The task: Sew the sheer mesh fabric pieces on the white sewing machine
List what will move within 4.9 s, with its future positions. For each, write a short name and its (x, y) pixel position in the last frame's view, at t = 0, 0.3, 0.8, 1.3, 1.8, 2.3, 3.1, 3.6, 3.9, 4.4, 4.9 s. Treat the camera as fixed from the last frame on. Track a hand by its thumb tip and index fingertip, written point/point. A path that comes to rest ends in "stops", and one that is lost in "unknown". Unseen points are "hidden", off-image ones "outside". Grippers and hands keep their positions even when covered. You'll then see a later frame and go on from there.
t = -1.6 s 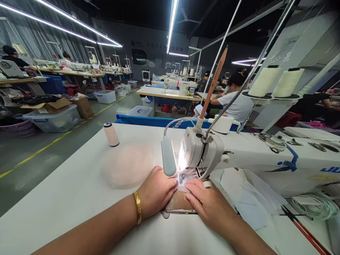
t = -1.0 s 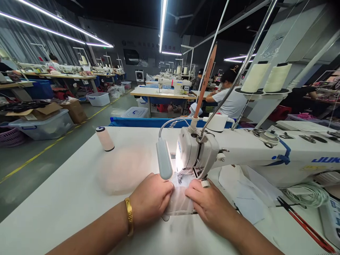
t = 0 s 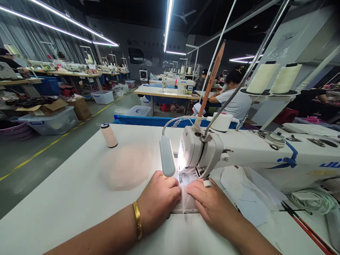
sheer pale pink mesh piece: (184, 196) (184, 194) (183, 191) (182, 183) (182, 180) (170, 199) (164, 222) (171, 215) (176, 210) (178, 213) (180, 217)
left hand: (177, 190)/(176, 198) (178, 198)/(179, 210) (175, 197)/(177, 210) (172, 191)/(176, 197) (173, 183)/(173, 186) (168, 184)/(164, 195) (161, 204)/(156, 201) (174, 203)/(170, 199) (172, 198)/(172, 195) (182, 196)/(174, 198) (184, 198)/(176, 209)
right hand: (202, 196)/(189, 199) (198, 198)/(186, 204) (196, 200)/(188, 209) (201, 195)/(186, 195) (198, 189)/(182, 182) (181, 207)/(170, 206) (179, 216)/(167, 218) (172, 222)/(182, 214) (183, 201)/(186, 210) (184, 198)/(186, 206) (184, 195)/(184, 200)

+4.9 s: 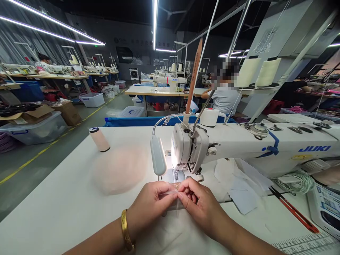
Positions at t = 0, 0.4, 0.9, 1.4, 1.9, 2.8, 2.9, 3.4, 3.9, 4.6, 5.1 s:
sheer pale pink mesh piece: (176, 214) (176, 214) (177, 214) (178, 215) (178, 214) (178, 215) (178, 215) (179, 213) (178, 213) (180, 209) (180, 199)
left hand: (179, 195)/(171, 207) (177, 194)/(179, 207) (176, 194)/(186, 200) (178, 194)/(190, 199) (180, 194)/(181, 193) (180, 193)/(171, 203) (179, 192)/(173, 206) (178, 190)/(184, 202) (177, 193)/(165, 201) (171, 192)/(175, 201) (172, 188)/(173, 197)
right hand: (179, 193)/(179, 197) (180, 192)/(179, 196) (180, 192)/(179, 193) (182, 193)/(183, 199) (183, 191)/(183, 199) (183, 190)/(184, 198) (183, 190)/(183, 197) (182, 190)/(182, 197) (183, 191)/(183, 198) (183, 185)/(182, 188) (186, 185)/(178, 187)

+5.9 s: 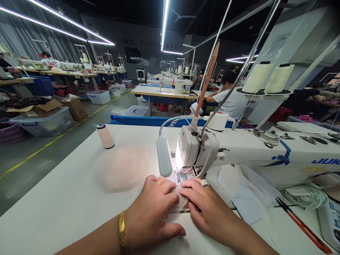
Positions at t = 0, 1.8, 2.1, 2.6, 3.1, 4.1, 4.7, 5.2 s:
sheer pale pink mesh piece: (180, 198) (180, 191) (179, 190) (178, 187) (178, 186) (186, 191) (182, 187) (181, 186)
left hand: (183, 226)/(176, 208) (172, 193)/(173, 202) (171, 193)/(174, 201) (171, 187)/(172, 195) unknown
right hand: (192, 199)/(180, 198) (189, 195)/(190, 207) (189, 193)/(188, 206) (188, 189)/(180, 193) (190, 189)/(180, 189) (210, 179)/(201, 182) (195, 199)/(190, 209) (196, 197)/(183, 201)

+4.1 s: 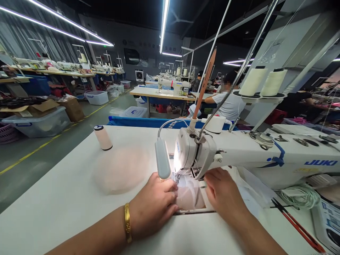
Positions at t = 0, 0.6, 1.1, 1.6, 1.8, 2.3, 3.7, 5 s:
sheer pale pink mesh piece: (185, 193) (182, 186) (177, 187) (176, 187) (175, 186) (171, 187) hidden (96, 177)
left hand: (175, 203)/(171, 207) (175, 201)/(181, 204) (175, 197)/(179, 203) (172, 191)/(177, 196) (172, 189)/(176, 194) (172, 166)/(172, 171) (87, 192)/(100, 189) (106, 154)/(108, 157)
right hand: (208, 181)/(200, 184) (193, 201)/(189, 211) (194, 199)/(182, 203) (195, 195)/(180, 195) (196, 195)/(179, 192) (192, 188)/(178, 179) unknown

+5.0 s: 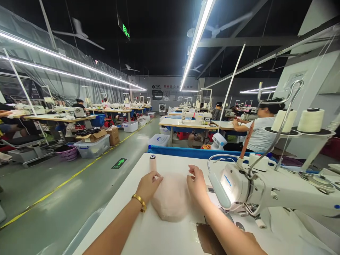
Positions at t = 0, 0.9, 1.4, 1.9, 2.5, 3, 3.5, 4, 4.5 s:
sheer pale pink mesh piece: hidden hidden (268, 232) (264, 249) outside outside outside outside outside
left hand: (160, 177)/(160, 180) (167, 186)/(165, 175) unknown
right hand: (188, 175)/(186, 166) (173, 177)/(174, 173) (235, 246)/(231, 238) outside outside/(278, 252) outside (252, 254)/outside (245, 237)/(246, 238) (239, 230)/(242, 236)

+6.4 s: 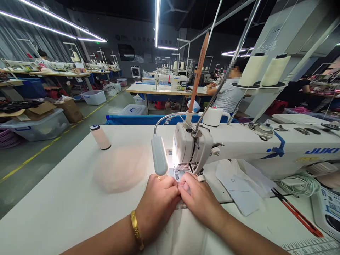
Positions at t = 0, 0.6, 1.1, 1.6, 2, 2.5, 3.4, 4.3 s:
sheer pale pink mesh piece: (181, 223) (181, 216) (182, 210) (179, 203) (179, 196) (181, 185) (178, 196) (179, 193)
left hand: (179, 191)/(177, 200) (175, 192)/(176, 198) (175, 192)/(180, 191) (176, 232)/(176, 211) (170, 196)/(174, 198) (173, 189)/(172, 197) (174, 194)/(175, 201) (168, 197)/(170, 208)
right hand: (183, 186)/(184, 190) (189, 187)/(180, 189) (189, 183)/(180, 182) (185, 209)/(181, 200) (188, 195)/(187, 207) (190, 180)/(187, 194) (182, 207)/(191, 211) (189, 201)/(192, 211)

